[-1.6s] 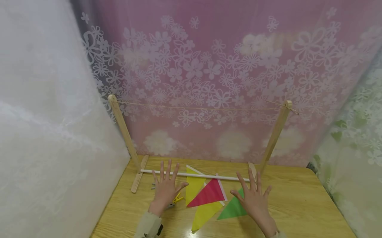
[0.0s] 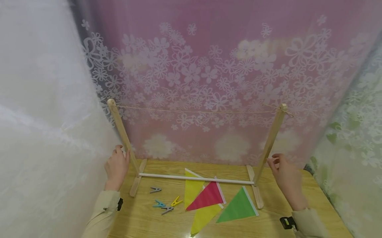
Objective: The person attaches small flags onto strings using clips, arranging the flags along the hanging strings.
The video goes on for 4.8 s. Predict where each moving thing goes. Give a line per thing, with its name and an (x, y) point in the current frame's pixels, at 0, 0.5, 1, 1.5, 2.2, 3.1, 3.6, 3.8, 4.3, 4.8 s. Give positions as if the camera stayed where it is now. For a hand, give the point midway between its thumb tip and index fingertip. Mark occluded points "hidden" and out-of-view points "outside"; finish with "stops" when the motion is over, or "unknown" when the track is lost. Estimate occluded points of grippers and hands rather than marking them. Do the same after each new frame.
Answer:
wooden rack with string and white crossbar: (196, 178) (196, 178) (196, 178) (196, 179) (196, 179) (199, 179) (201, 179) (202, 179) (205, 180) (208, 180)
left hand: (130, 149) (131, 147) (131, 148) (130, 148) (131, 148) (134, 148) (135, 148) (137, 149) (140, 149) (144, 153)
right hand: (273, 158) (268, 159) (268, 159) (270, 159) (270, 158) (274, 160) (276, 160) (278, 160) (281, 160) (286, 161)

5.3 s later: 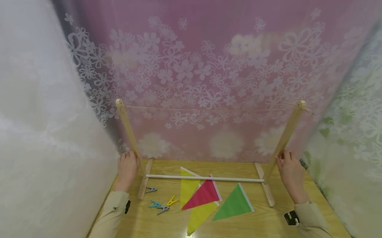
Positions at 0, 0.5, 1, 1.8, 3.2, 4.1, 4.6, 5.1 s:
wooden rack with string and white crossbar: (205, 178) (206, 178) (209, 178) (212, 178) stops
left hand: (141, 156) (142, 155) (145, 154) (148, 154) (151, 162) (158, 178) (166, 185) (164, 189)
right hand: (282, 157) (283, 157) (287, 157) (291, 157) (286, 164) (247, 174) (229, 188) (223, 198)

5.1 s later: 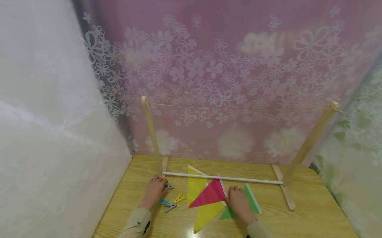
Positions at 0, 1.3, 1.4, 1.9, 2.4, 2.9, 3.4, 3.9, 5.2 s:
pink triangular flag: (211, 194) (218, 201) (220, 203) (224, 201) (218, 194) (211, 184) (205, 182) (200, 173) (186, 146)
yellow triangular flag: (207, 214) (221, 221) (224, 223) (230, 220) stops
grey clothespin: (169, 188) (173, 185) (172, 185) (175, 182) (175, 182) (173, 176) (170, 170) (164, 157) (149, 107)
left hand: (172, 186) (175, 184) (176, 184) (179, 180) (178, 174) (175, 168) (172, 160) (166, 147) (151, 96)
right hand: (231, 197) (238, 196) (238, 195) (236, 186) (230, 180) (226, 174) (222, 168) (218, 161) (203, 127)

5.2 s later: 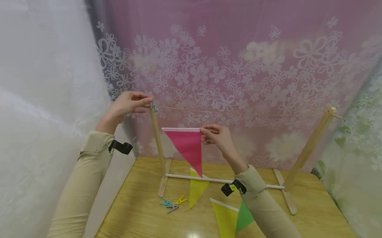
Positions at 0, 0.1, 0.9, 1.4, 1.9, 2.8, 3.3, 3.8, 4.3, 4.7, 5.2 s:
pink triangular flag: (187, 146) (187, 144) (182, 135) (181, 132) (179, 131) stops
grey clothespin: (154, 107) (154, 101) (164, 96) (168, 102) (170, 105) (169, 105) (170, 109) stops
left hand: (157, 98) (156, 92) (169, 88) (174, 93) (176, 96) (176, 97) (176, 101) stops
right hand: (204, 129) (204, 127) (198, 119) (197, 117) (196, 116) (196, 115) (194, 115) (194, 114) stops

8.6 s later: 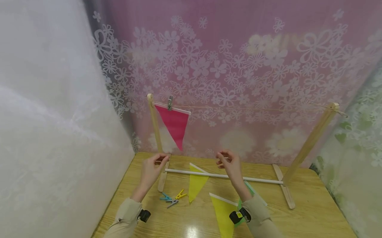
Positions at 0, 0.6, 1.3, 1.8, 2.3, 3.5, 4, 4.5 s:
yellow triangular flag: (224, 213) (224, 213) (225, 210) (227, 208) (227, 209) (225, 211) (221, 201) (221, 191)
blue clothespin: (166, 198) (166, 198) (168, 196) (171, 194) (173, 189) (177, 187) (185, 185) (189, 179)
left hand: (173, 157) (173, 186) (170, 195) (173, 194) (175, 190) (178, 185) (185, 178) (189, 170)
right hand: (221, 153) (231, 177) (239, 199) (239, 203) (240, 204) (238, 203) (234, 192) (233, 179)

